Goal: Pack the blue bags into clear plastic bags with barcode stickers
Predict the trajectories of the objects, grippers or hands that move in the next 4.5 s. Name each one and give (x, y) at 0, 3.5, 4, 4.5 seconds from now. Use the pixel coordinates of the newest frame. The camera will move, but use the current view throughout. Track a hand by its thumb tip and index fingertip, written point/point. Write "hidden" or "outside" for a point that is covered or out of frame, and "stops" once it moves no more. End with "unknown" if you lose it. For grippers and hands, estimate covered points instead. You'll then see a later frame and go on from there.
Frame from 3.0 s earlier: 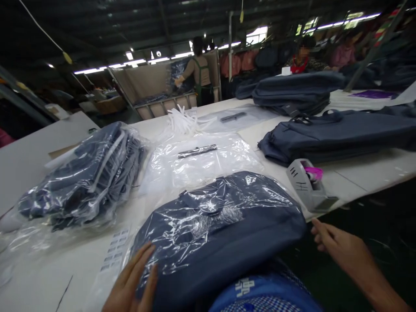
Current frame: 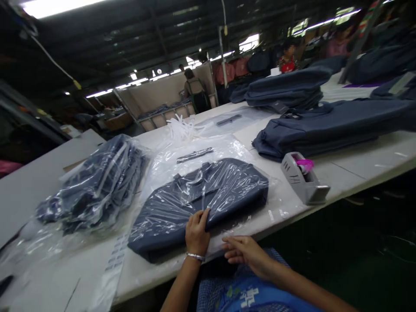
navy blue fabric bag: (200, 204) (209, 184) (204, 186) (200, 187)
clear plastic bag: (200, 214) (215, 201) (219, 200) (205, 207)
left hand: (201, 230)/(207, 208) (183, 228)/(182, 214) (136, 266)/(135, 262) (119, 294)/(108, 289)

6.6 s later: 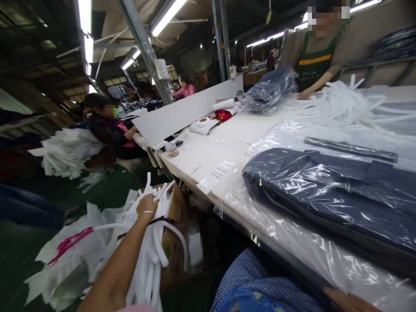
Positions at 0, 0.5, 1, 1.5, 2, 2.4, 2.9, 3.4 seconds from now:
navy blue fabric bag: (335, 199) (335, 199) (335, 199) (335, 199) (335, 199) (335, 199) (335, 199) (369, 201)
clear plastic bag: (325, 221) (325, 221) (325, 221) (325, 221) (289, 207) (284, 203) (282, 201) (304, 210)
white foam strip: hidden (149, 196) (79, 125) outside hidden hidden hidden outside
left hand: (160, 200)/(157, 199) (161, 195)/(157, 196) (111, 126)/(111, 143) (299, 262)/(339, 267) (330, 247)/(342, 234) (342, 290)/(348, 275) (335, 245)/(335, 244) outside/(411, 215)

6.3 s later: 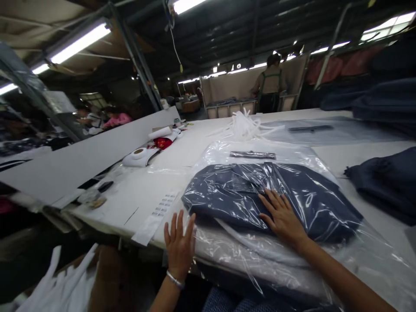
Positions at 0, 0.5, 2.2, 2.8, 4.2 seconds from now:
navy blue fabric bag: (266, 199) (252, 195) (243, 195) (243, 195) (254, 197)
clear plastic bag: (266, 222) (251, 219) (243, 216) (241, 215) (254, 219)
white foam strip: (266, 254) (258, 249) hidden hidden hidden
left hand: (192, 231)/(195, 215) (250, 260)/(260, 253) (258, 214)/(260, 209) (256, 222)/(259, 216) (179, 222)/(185, 211)
right hand: (261, 213)/(260, 195) (270, 212)/(266, 198) (270, 221)/(262, 215) (269, 234)/(262, 228) (261, 222)/(261, 202)

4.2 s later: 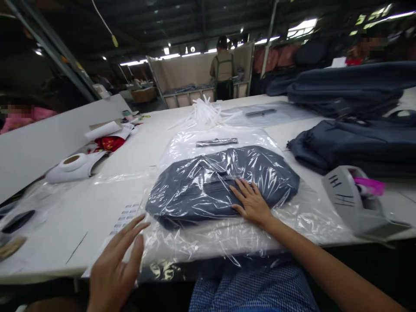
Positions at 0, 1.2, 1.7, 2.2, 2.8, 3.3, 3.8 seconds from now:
navy blue fabric bag: (222, 184) (211, 185) (207, 186) (208, 185) (215, 183) (227, 181) (227, 181)
clear plastic bag: (226, 205) (209, 205) (206, 205) (207, 204) (211, 189) (221, 190) (226, 188)
left hand: (143, 237)/(149, 222) (181, 220)/(191, 207) (180, 223)/(191, 210) (179, 220)/(190, 209) (175, 219)/(190, 209) (180, 239)/(185, 223) (171, 234)/(176, 224)
right hand: (232, 205)/(230, 187) (298, 201)/(280, 190) (294, 249)/(287, 246) (296, 249)/(288, 242) (249, 180)/(249, 182) (247, 183)/(248, 183) (247, 183)/(249, 184)

